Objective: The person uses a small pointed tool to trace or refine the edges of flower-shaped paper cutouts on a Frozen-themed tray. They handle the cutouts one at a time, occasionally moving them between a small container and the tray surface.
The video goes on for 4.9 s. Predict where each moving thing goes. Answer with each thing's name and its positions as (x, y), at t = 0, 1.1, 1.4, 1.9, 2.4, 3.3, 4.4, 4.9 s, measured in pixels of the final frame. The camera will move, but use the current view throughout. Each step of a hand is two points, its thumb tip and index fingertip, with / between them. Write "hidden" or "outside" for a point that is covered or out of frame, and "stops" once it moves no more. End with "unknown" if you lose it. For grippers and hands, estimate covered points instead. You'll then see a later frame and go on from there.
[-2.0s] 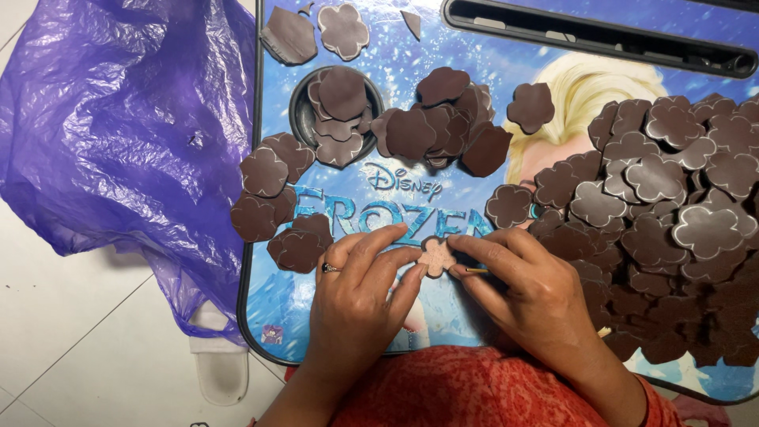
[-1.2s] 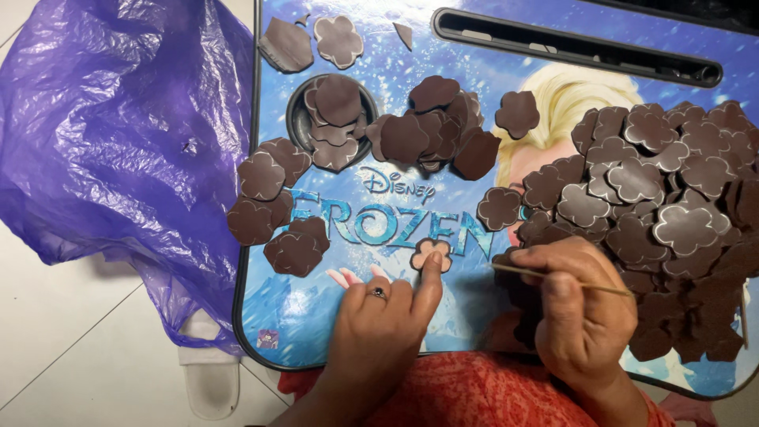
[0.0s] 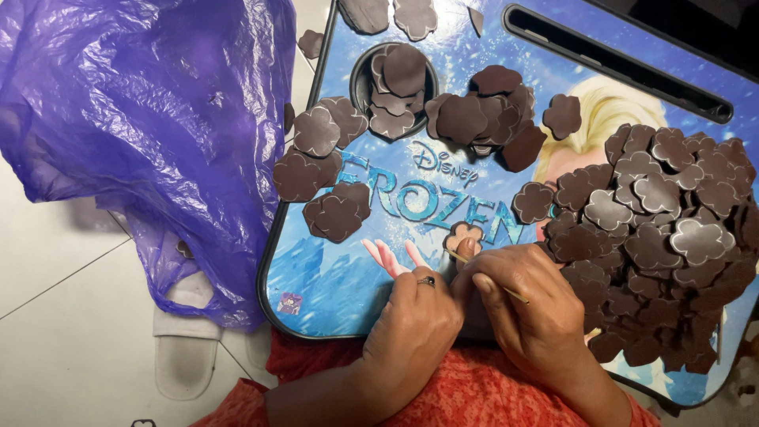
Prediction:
thin pointed tracing tool: (490, 278) (490, 270) (497, 263) (501, 257) (499, 254) (509, 253) (515, 261) (510, 271)
left hand: (430, 289)/(418, 247) (429, 296)/(418, 249) (438, 294)/(425, 278) (444, 288)/(455, 244) (446, 287)/(453, 242) (440, 284)/(449, 245) (440, 286)/(458, 235) (439, 284)/(458, 233)
right hand: (477, 273)/(476, 266) (473, 264)/(474, 256) (480, 255)/(482, 249) (484, 248)/(487, 244) (481, 244)/(484, 243) (495, 243)/(497, 241) (502, 254)/(505, 251) (498, 264)/(500, 264)

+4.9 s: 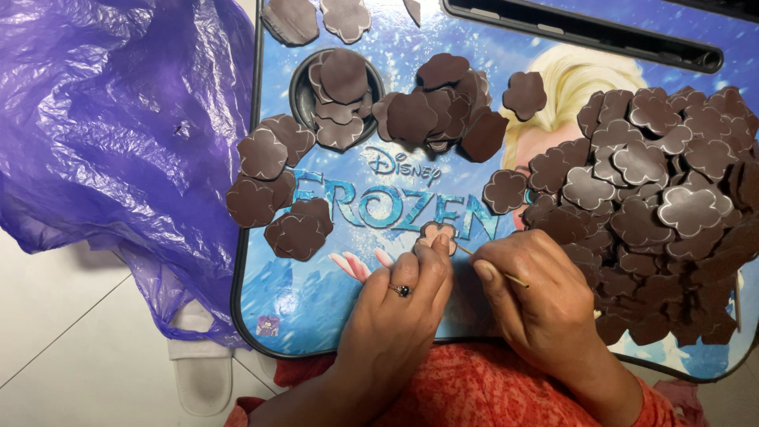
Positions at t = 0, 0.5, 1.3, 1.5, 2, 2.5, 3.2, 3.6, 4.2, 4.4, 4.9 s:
thin pointed tracing tool: (491, 266) (485, 273) (485, 276) (480, 282) (474, 280) (477, 281) (475, 287) (475, 286) (491, 277) (503, 262) (500, 263)
left hand: (425, 284)/(437, 231) (423, 282)/(438, 232) (433, 257)/(442, 236) (425, 264)/(440, 236) (418, 255)/(438, 242) (417, 254)/(436, 241) (422, 250)/(441, 237) (421, 251)/(440, 238) (418, 259)/(443, 234) (423, 264)/(443, 233) (415, 273)/(443, 235)
right hand: (478, 260)/(480, 259) (467, 268)/(468, 265) (468, 270)/(470, 267) (464, 278)/(466, 273) (454, 272)/(456, 265) (460, 274)/(461, 270) (456, 282)/(456, 274) (456, 281)/(458, 272) (479, 269)/(480, 268) (490, 252)/(490, 249) (484, 253)/(487, 251)

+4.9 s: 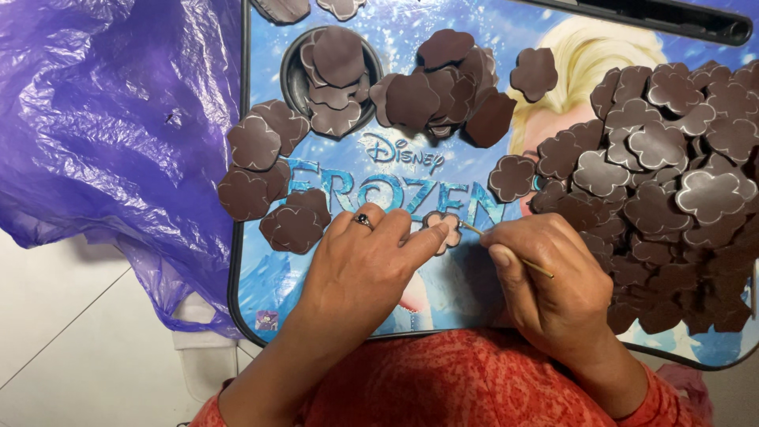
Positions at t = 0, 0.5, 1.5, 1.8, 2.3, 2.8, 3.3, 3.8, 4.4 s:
tan flower-shaped template: (442, 231) (444, 233) (575, 232) (525, 281) (507, 299) (493, 306) (500, 285) (495, 278) (451, 289)
thin pointed tracing tool: (508, 251) (538, 265) hidden hidden (529, 307) (522, 318) (537, 296) (537, 290) (488, 297)
brown flower cutout: (511, 178) (511, 178) (511, 178) (511, 178) (515, 174) (467, 197) (456, 248) (465, 232) (409, 208)
left hand: (418, 262)/(447, 222) (428, 247)/(441, 215) (557, 245)/(565, 226) (522, 294)/(515, 273) (501, 202)/(502, 180) (449, 192)/(443, 188) (429, 261)/(438, 211) (449, 245)/(449, 226) (393, 230)/(384, 204)
right hand: (491, 241)/(494, 239) (530, 252)/(525, 251) (627, 248)/(636, 230) (542, 292)/(551, 268) (524, 314)/(525, 297) (514, 317)/(507, 300) (521, 301)/(523, 281) (515, 291)/(521, 275) (473, 304)/(473, 284)

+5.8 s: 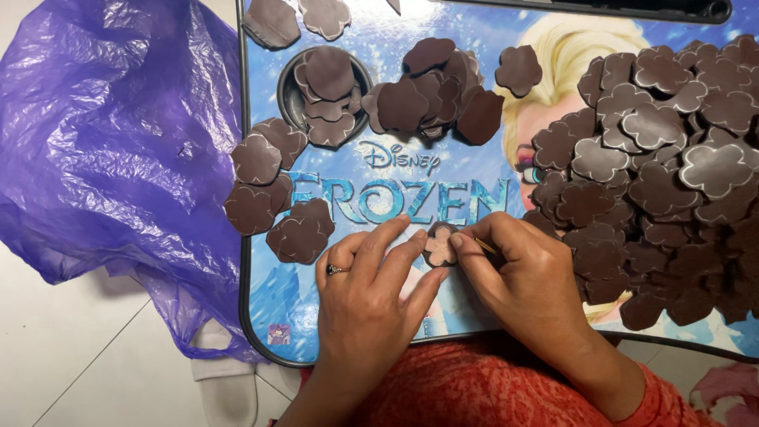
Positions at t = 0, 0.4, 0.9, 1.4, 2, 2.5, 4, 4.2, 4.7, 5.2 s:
thin pointed tracing tool: (484, 244) (482, 247) (481, 248) (499, 268) (482, 266) (558, 273) (484, 258) (494, 259) (500, 249) (506, 255)
left hand: (437, 276)/(421, 238) (409, 272)/(417, 237) (432, 266)/(417, 236) (430, 270)/(421, 245) (431, 270)/(421, 242) (452, 284)/(442, 249) (451, 295)/(443, 254) (450, 296)/(442, 253) (449, 305)/(446, 256) (448, 294)/(445, 258)
right hand: (458, 241)/(471, 242) (456, 241)/(471, 244) (452, 242)/(470, 242) (468, 274)/(478, 239) (459, 273)/(461, 233) (563, 263)/(531, 246) (462, 251)/(460, 248) (470, 248)/(468, 245) (480, 235)/(478, 234) (492, 245)/(490, 245)

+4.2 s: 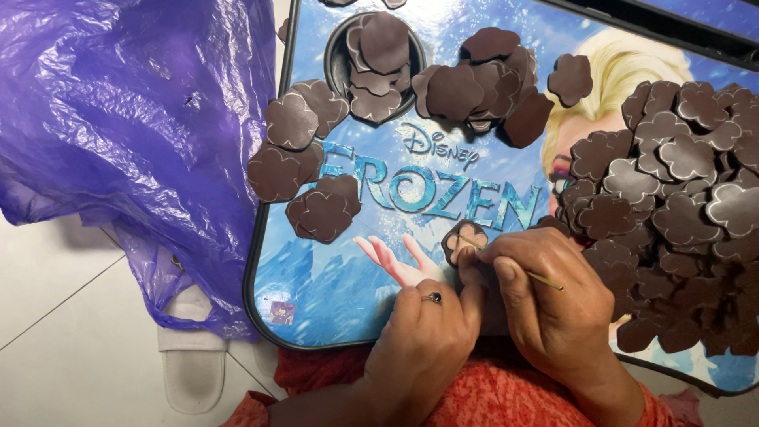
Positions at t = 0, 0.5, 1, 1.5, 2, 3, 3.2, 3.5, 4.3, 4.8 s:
thin pointed tracing tool: (519, 267) (527, 258) (530, 265) (537, 275) (546, 270) (519, 291) (520, 294) (529, 297) (505, 297) (542, 297)
left hand: (456, 298)/(456, 254) (456, 307)/(461, 257) (458, 295)/(460, 259) (450, 290)/(469, 239) (452, 277)/(478, 239) (447, 279)/(474, 245) (455, 272)/(474, 244) (454, 270)/(476, 245) (436, 298)/(475, 245) (449, 296)/(461, 253)
right hand: (496, 252)/(494, 249) (508, 241)/(505, 240) (517, 253)/(514, 252) (523, 264)/(521, 266) (534, 258)/(532, 258) (502, 282)/(500, 279) (506, 284)/(502, 284) (517, 286)/(511, 285) (488, 288)/(486, 283) (530, 285)/(520, 279)

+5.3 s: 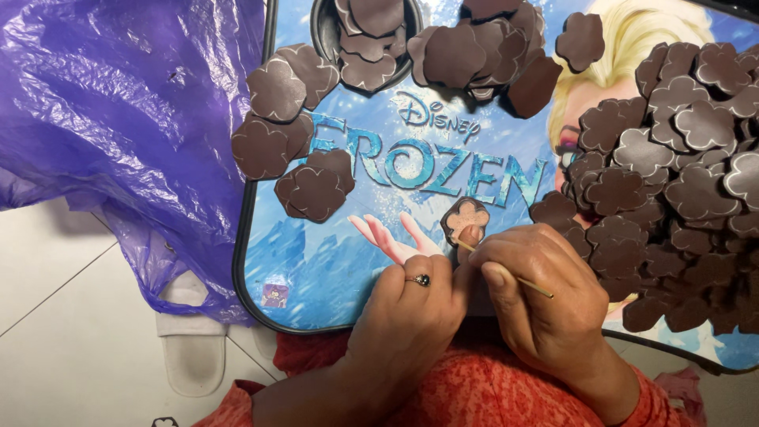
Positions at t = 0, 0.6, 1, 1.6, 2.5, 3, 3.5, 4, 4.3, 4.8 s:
tan flower-shaped template: (467, 222) (465, 222) (463, 222) (460, 223) (450, 229) (515, 227) (490, 265) (497, 271) (494, 277) (483, 291)
thin pointed tracing tool: (504, 268) (544, 260) (532, 242) (537, 255) hidden hidden (512, 291) (521, 295) (518, 297) (508, 309)
brown flower cutout: (465, 221) (462, 221) (459, 221) (457, 222) (481, 240) (612, 226) (629, 227) stops
dark brown angular cutout: (534, 85) (534, 85) (534, 85) (534, 85) (534, 85) (534, 85) (534, 85) (537, 100) (530, 102) (577, 64)
left hand: (444, 284)/(439, 259) (446, 283)/(459, 233) (445, 274)/(455, 235) (435, 276)/(460, 227) (470, 253)/(457, 211) (512, 244)/(530, 218) (494, 214)/(498, 183) (511, 120)/(534, 96) (493, 117)/(516, 104) (467, 252)/(489, 238)
right hand: (485, 256)/(484, 254) (531, 242)/(520, 242) (521, 231)/(515, 229) (526, 242)/(521, 242) (540, 277)/(570, 250) (623, 246)/(669, 225) (504, 282)/(512, 262) (509, 285)/(520, 266) (506, 288)/(519, 265) (497, 305)/(501, 272)

